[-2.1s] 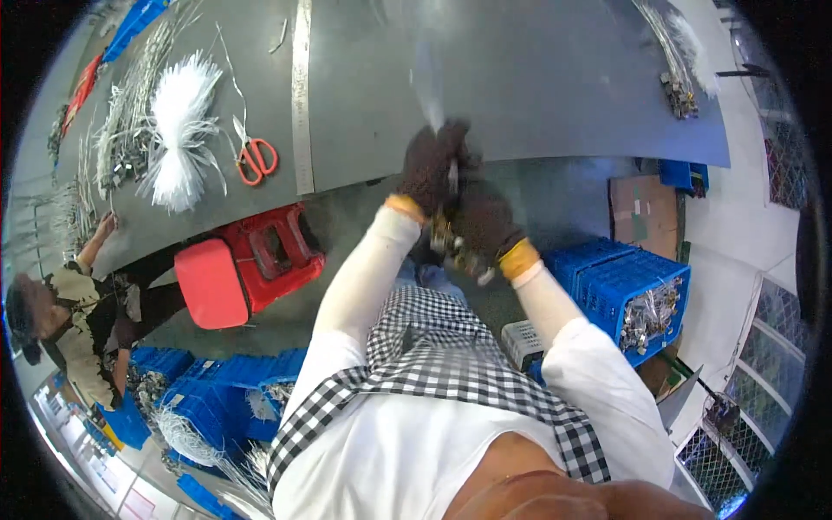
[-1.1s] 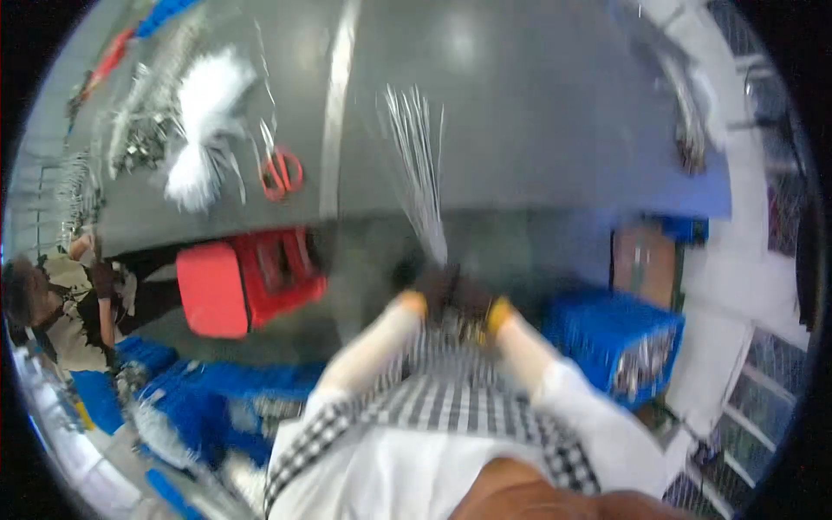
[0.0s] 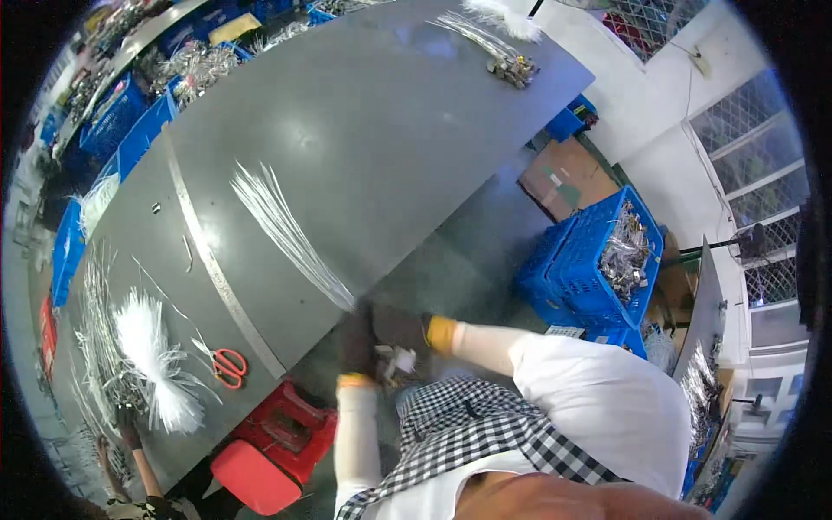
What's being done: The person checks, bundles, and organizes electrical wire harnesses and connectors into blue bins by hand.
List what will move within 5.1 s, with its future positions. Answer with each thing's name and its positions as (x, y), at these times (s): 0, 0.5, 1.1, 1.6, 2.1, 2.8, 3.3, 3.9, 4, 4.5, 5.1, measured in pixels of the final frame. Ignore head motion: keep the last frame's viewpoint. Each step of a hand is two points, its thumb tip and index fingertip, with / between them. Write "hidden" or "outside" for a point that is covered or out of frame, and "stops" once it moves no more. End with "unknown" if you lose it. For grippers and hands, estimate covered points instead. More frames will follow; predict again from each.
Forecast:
large straight wire harness bundle: (338, 294) (359, 330) (336, 298) (352, 248) (368, 236) (361, 306) (386, 300) (515, 71) (516, 53) (495, 51) (495, 51)
left hand: (363, 323)/(358, 315) (366, 341)/(371, 329) (369, 296)/(371, 294) (362, 272)/(356, 252) (376, 287)/(359, 259) (385, 329)/(376, 312) (405, 319)/(397, 301) (429, 250)/(423, 243) (443, 227)/(438, 223) (449, 185)/(447, 184) (494, 183)/(492, 181)
right hand: (377, 353)/(366, 343) (398, 376)/(380, 372) (395, 349)/(391, 331) (356, 315)/(341, 281) (372, 313)/(358, 283) (387, 336)/(372, 323) (403, 324)/(392, 316) (518, 83)/(517, 86) (512, 67)/(511, 66) (532, 54)/(529, 49) (542, 325)/(540, 327)

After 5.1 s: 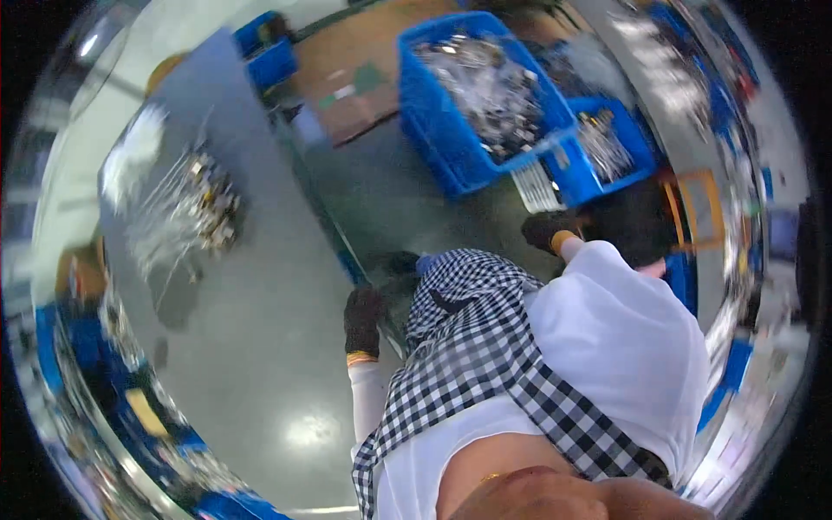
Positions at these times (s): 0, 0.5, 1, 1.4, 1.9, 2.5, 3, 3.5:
small wire bundle with brass connectors: hidden hidden hidden (578, 145) (566, 142) (608, 123) (601, 133) (591, 138)
small wire bundle with metal connectors: hidden hidden hidden (588, 136) (573, 134) (626, 115) (613, 127) (601, 132)
left hand: (385, 302)/(378, 293) (444, 273)/(454, 261) (503, 256)/(503, 251) (534, 231)/(532, 231) (548, 220)/(549, 216) (569, 192)/(567, 191) (553, 197)/(557, 188) (551, 189)/(551, 186)
right hand: (529, 238)/(528, 237) (570, 283)/(571, 283) (595, 152)/(593, 148) (570, 146)/(569, 148) (574, 147)/(573, 145) (608, 129)/(602, 126) (600, 140)/(597, 136) (587, 143)/(582, 144)

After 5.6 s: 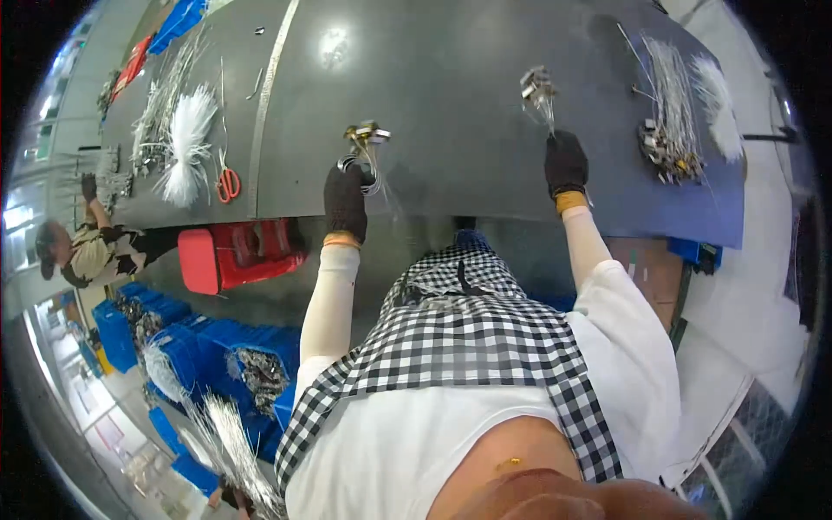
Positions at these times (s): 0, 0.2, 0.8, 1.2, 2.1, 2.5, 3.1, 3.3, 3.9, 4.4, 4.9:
small wire bundle with brass connectors: (364, 162) (374, 150) (347, 182) (321, 254) (324, 203) (232, 191) (174, 164) (185, 167) (255, 143) (289, 109) (292, 124)
small wire bundle with metal connectors: (543, 114) (522, 130) (522, 130) (522, 130) (522, 130) (522, 130) (522, 130) (522, 130) (522, 130) (522, 130) (470, 103)
left hand: (372, 174)/(372, 172) (365, 153)/(353, 141) (350, 169)/(318, 143) (319, 251)/(294, 232) (335, 192)/(329, 181) (243, 201)/(244, 188) (189, 187)/(199, 175) (195, 188)/(211, 184) (261, 177)/(269, 174) (303, 140)/(304, 146) (384, 136)/(373, 118)
right hand: (549, 147)/(555, 143) (551, 158)/(557, 156) (353, 170)/(335, 158) (335, 242)/(324, 240) (336, 190)/(333, 190) (245, 175)/(237, 180) (201, 136)/(201, 131) (215, 104)/(226, 105) outside (551, 146)/(563, 134) (478, 107)/(480, 111)

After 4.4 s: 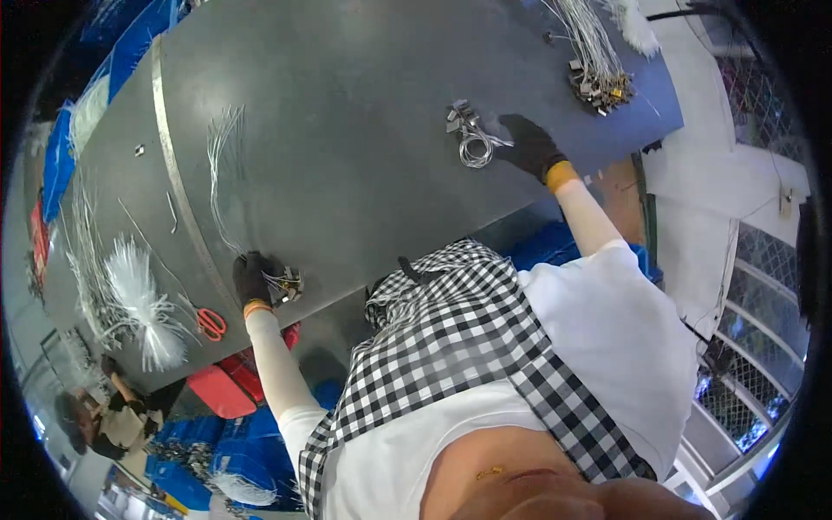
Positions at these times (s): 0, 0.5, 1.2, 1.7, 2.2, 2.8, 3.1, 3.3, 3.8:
small wire bundle with brass connectors: (224, 227) (241, 247) stops
small wire bundle with metal connectors: (474, 146) (414, 147) (264, 428) (349, 358) (345, 305) (307, 364) (276, 390) (258, 383) (253, 353)
left hand: (258, 249)/(261, 253) (349, 226)/(326, 209) (284, 365)/(268, 365) (367, 347)/(354, 339) (364, 276)/(356, 270) (322, 340)/(303, 333) (305, 383)/(299, 369) (281, 385)/(273, 372) (295, 376)/(285, 367)
right hand: (500, 139)/(505, 120) (418, 138)/(419, 137) (312, 403)/(282, 406) (360, 344)/(346, 342) (350, 282)/(333, 286) (308, 339)/(309, 340) (268, 349)/(266, 338) (249, 343)/(249, 332) (254, 268)/(242, 261)

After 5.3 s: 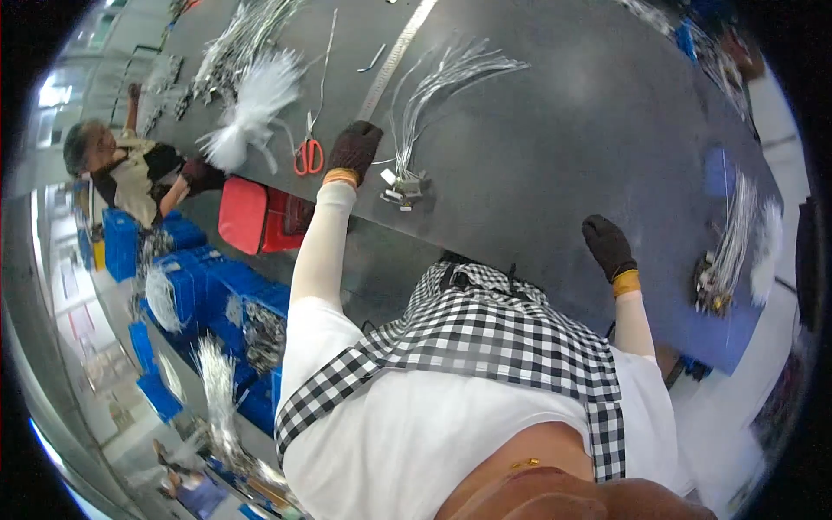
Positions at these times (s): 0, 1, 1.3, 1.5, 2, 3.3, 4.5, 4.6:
coiled wire bundle with brass connectors: hidden hidden hidden hidden hidden (465, 444) (485, 498) (508, 489)
looped wire bundle with brass connectors: hidden hidden hidden hidden hidden (465, 465) (485, 519) (503, 514)
left hand: (381, 134)/(377, 135) (532, 334)/(533, 338) (558, 385)/(554, 386) (555, 392)/(552, 395) (539, 421)/(537, 419) (507, 449)/(508, 447) (498, 483)/(500, 481) (508, 477)/(508, 479)
right hand: (588, 230)/(588, 224) (447, 402)/(451, 401) (452, 426)/(453, 427) (457, 444)/(455, 443) (474, 463)/(475, 465) (457, 452)/(456, 452) (468, 507)/(471, 508) (486, 500)/(488, 502)

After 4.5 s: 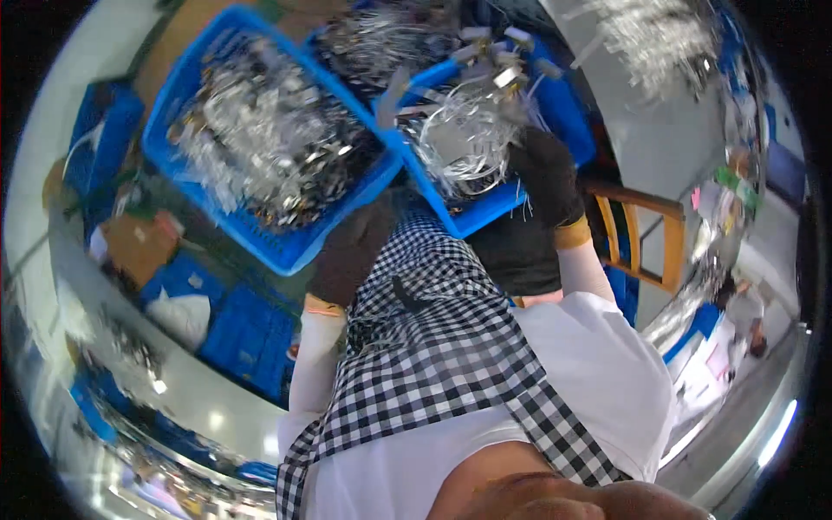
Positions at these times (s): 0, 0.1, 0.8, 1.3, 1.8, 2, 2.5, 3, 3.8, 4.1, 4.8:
coiled wire bundle with brass connectors: (458, 146) (376, 180) (265, 432) (270, 409) (268, 410) (269, 414) (276, 424) (275, 434) (283, 444) (287, 436) (307, 456)
looped wire bundle with brass connectors: (494, 110) (415, 146) (250, 427) (253, 403) (254, 408) (252, 418) (250, 413) (253, 414) (205, 404) stops
left hand: (387, 232)/(385, 214) (358, 247)/(362, 227) (267, 429)/(261, 427) (269, 411)/(268, 410) (269, 408)/(269, 406) (270, 412)/(271, 410) (279, 423)/(274, 422) (281, 437)/(276, 434) (280, 445)/(280, 442) (282, 439)/(279, 439) (301, 456)/(304, 462)
right hand: (513, 152)/(512, 135) (447, 174)/(451, 150) (260, 421)/(260, 411) (261, 397)/(254, 387) (258, 403)/(263, 402) (256, 413)/(259, 414) (252, 408)/(254, 408) (251, 411)/(252, 405) (278, 445)/(276, 449) (283, 437)/(283, 436) (302, 452)/(306, 452)

